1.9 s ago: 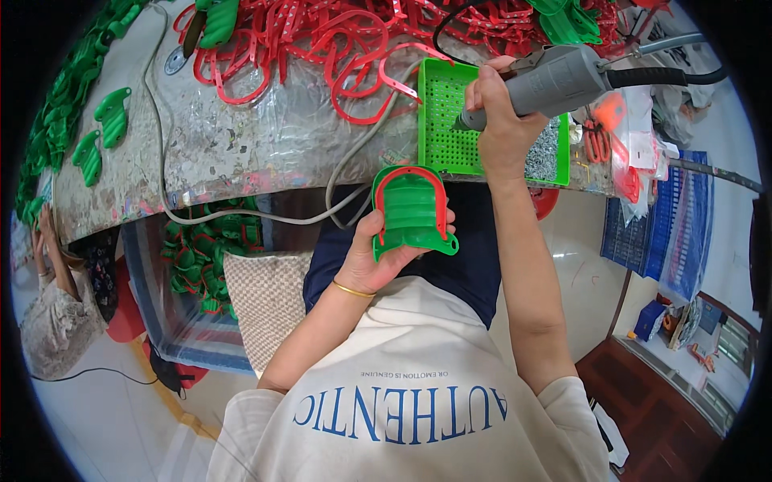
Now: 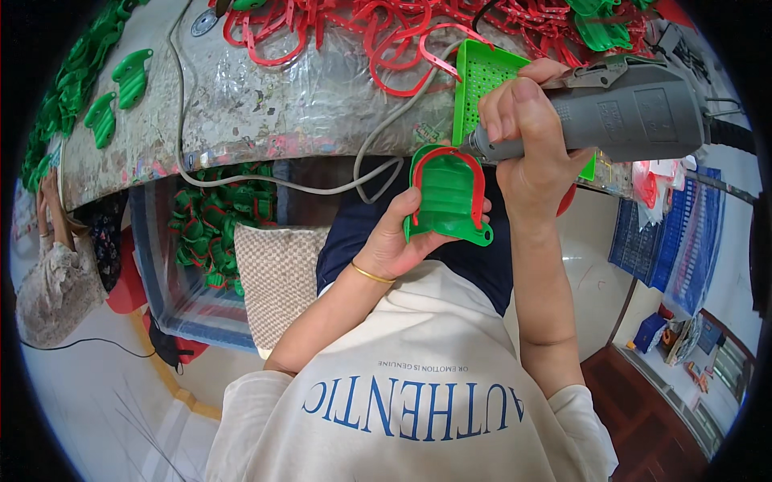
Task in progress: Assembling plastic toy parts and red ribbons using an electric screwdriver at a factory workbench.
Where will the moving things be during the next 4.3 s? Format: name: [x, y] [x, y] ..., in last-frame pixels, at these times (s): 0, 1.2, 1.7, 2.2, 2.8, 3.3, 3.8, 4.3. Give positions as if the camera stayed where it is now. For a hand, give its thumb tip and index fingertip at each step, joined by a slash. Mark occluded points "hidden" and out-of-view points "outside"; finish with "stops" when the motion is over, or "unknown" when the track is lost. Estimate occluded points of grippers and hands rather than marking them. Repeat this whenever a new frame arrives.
grey electric screwdriver: [603, 117] [589, 90] [584, 91] [617, 142] [606, 163] [608, 180] [600, 190] [663, 141]
green toy jaw with red teeth strip: [448, 195] [430, 182] [429, 181] [431, 176] [437, 181] [434, 180] [432, 178] [432, 185]
left hand: [413, 181]/[466, 174] [392, 165]/[448, 164] [396, 166]/[450, 163] stops
right hand: [517, 82]/[516, 66] [520, 70]/[527, 60] [518, 70]/[523, 62] [549, 108]/[548, 89] [531, 138]/[527, 118] [538, 150]/[536, 130] [529, 156]/[529, 132] [593, 112]/[596, 76]

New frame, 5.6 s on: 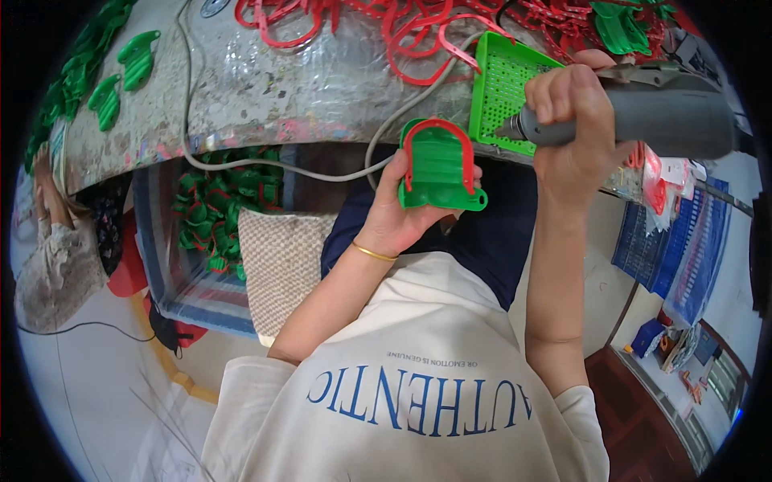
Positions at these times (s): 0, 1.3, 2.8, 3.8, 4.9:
grey electric screwdriver: [639, 119] [584, 183] hidden hidden hidden
green toy jaw with red teeth strip: [440, 165] [429, 185] hidden hidden hidden
green plastic toy jaw: hidden hidden outside [315, 74] [375, 189]
red plastic teeth strip: [419, 63] [419, 63] [419, 63] [419, 63] [446, 118]
left hand: [395, 144]/[457, 147] [400, 158]/[444, 149] outside [303, 54]/[301, 43] [309, 157]/[398, 134]
right hand: [585, 78]/[579, 50] [468, 147]/[466, 118] unknown

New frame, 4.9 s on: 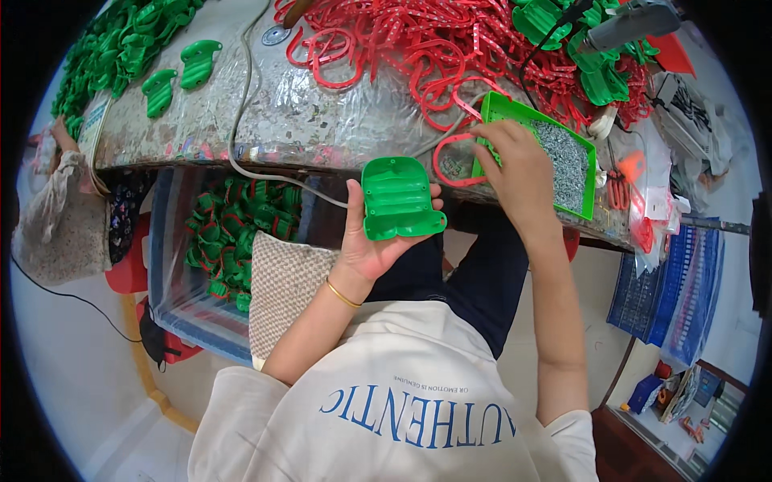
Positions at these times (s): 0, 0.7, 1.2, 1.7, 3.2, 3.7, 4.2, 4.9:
grey electric screwdriver: [633, 25] [633, 25] [633, 25] [633, 25] [633, 25] [633, 25] [633, 25] [661, 88]
green plastic toy jaw: [399, 199] [408, 186] [403, 161] [419, 181] [431, 183] [435, 187] [430, 204] [447, 201]
red plastic teeth strip: [456, 159] [399, 147] [416, 148] [402, 167] [441, 172] [437, 170] [434, 182] [450, 179]
left hand: [343, 178]/[416, 172] [365, 173]/[415, 162] [354, 150]/[414, 136] [369, 156]/[429, 153] [422, 200]/[417, 142] [438, 209]/[419, 144] [401, 195]/[448, 172] [411, 178]/[473, 186]
right hand: [480, 148]/[481, 131] [418, 177]/[426, 169] [432, 135]/[430, 121] [421, 138]/[409, 126] [457, 169]/[456, 169] [456, 174]/[459, 170] [508, 179]/[514, 169] [649, 114]/[597, 62]

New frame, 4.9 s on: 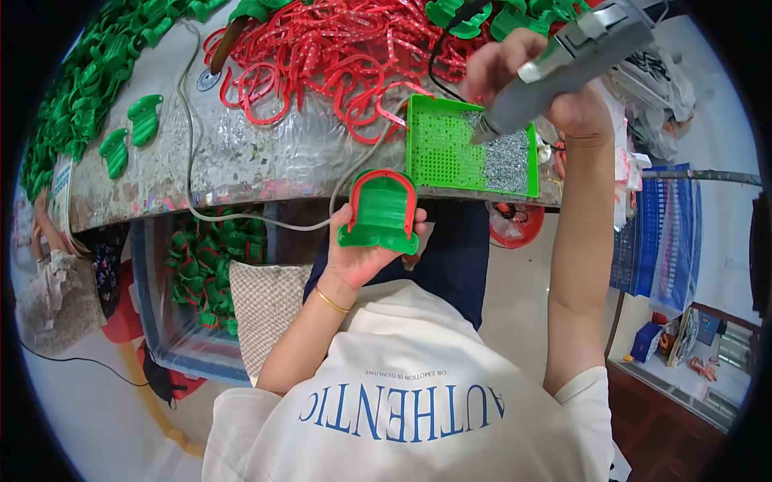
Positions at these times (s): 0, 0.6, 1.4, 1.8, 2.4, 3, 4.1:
grey electric screwdriver: [561, 70] [529, 98] [497, 108] [497, 109] [470, 100] [471, 108] [495, 110]
right hand: [556, 98]/[498, 53] [471, 95]/[476, 83] [444, 108]/[452, 97] [448, 107]/[454, 94] [407, 104]/[413, 86] [409, 111]/[413, 97] [442, 109]/[450, 98]

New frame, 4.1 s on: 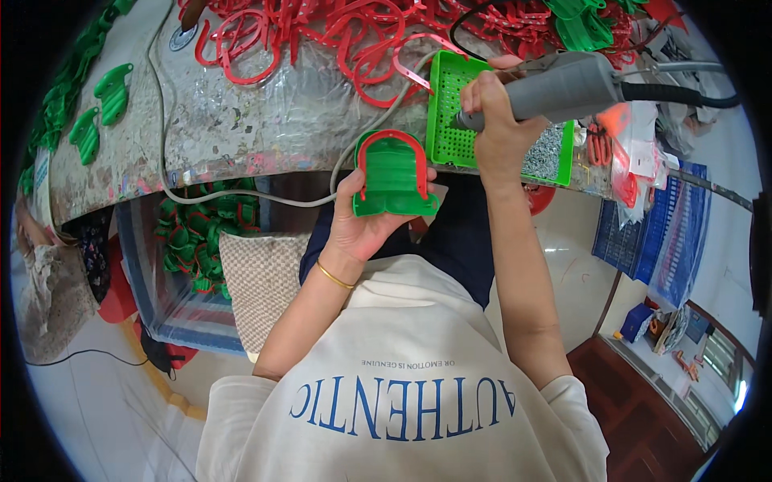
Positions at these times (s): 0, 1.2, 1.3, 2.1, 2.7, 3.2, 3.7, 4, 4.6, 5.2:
grey electric screwdriver: [555, 92] [579, 160] [579, 161] [576, 175] [575, 123] [549, 125] [548, 128] [592, 144] [532, 149] [511, 164]
green plastic toy jaw: [392, 176] [399, 177] [399, 178] [405, 182] [384, 169] [384, 170] [382, 168] [393, 172] [396, 191] [394, 197]
left hand: [357, 164]/[412, 154] [364, 165]/[421, 155] [365, 166]/[421, 155] [369, 160]/[415, 154] [343, 155]/[404, 146] [340, 156]/[401, 147] [333, 155]/[401, 144] [343, 154]/[412, 147] [361, 162]/[414, 152] [362, 165]/[413, 155]
right hand: [482, 75]/[492, 62] [493, 136]/[493, 100] [491, 138]/[491, 102] [485, 161]/[487, 127] [500, 105]/[506, 87] [478, 106]/[487, 93] [481, 108]/[489, 93] [523, 109]/[522, 85] [413, 145]/[415, 100] [403, 155]/[407, 122]

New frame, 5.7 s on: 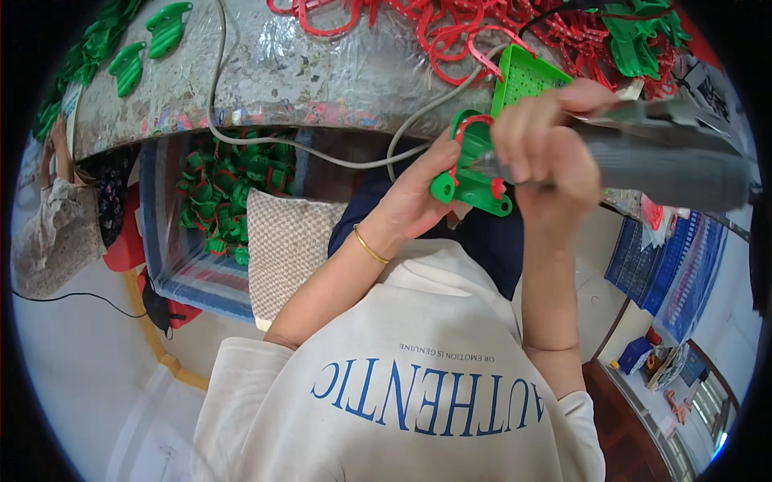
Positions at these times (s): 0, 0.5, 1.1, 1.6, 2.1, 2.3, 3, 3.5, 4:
grey electric screwdriver: [633, 154] [704, 91] hidden hidden hidden hidden hidden hidden hidden
green plastic toy jaw: [473, 166] [349, 164] hidden hidden hidden hidden hidden hidden hidden
red plastic teeth strip: [478, 136] [347, 137] hidden hidden hidden hidden hidden hidden hidden
green plastic toy jaw: hidden outside outside outside outside [391, 64] [428, 162] [406, 140] [439, 134]
red plastic teeth strip: [489, 42] [489, 42] [489, 42] [489, 42] [489, 42] [489, 42] [490, 41] outside [480, 91]
left hand: [448, 139]/[477, 136] [292, 150]/[365, 121] [210, 186]/[210, 176] outside outside [351, 53]/[360, 36] [387, 141]/[446, 140] [370, 131]/[418, 120] [402, 127]/[443, 114]
right hand: [559, 138]/[564, 82] [672, 63]/[673, 45] [705, 137]/[708, 126] [660, 161]/[664, 140] [545, 104]/[550, 77] [469, 69]/[471, 46] [484, 60]/[493, 50] [506, 44]/[504, 27] [504, 110]/[492, 89]

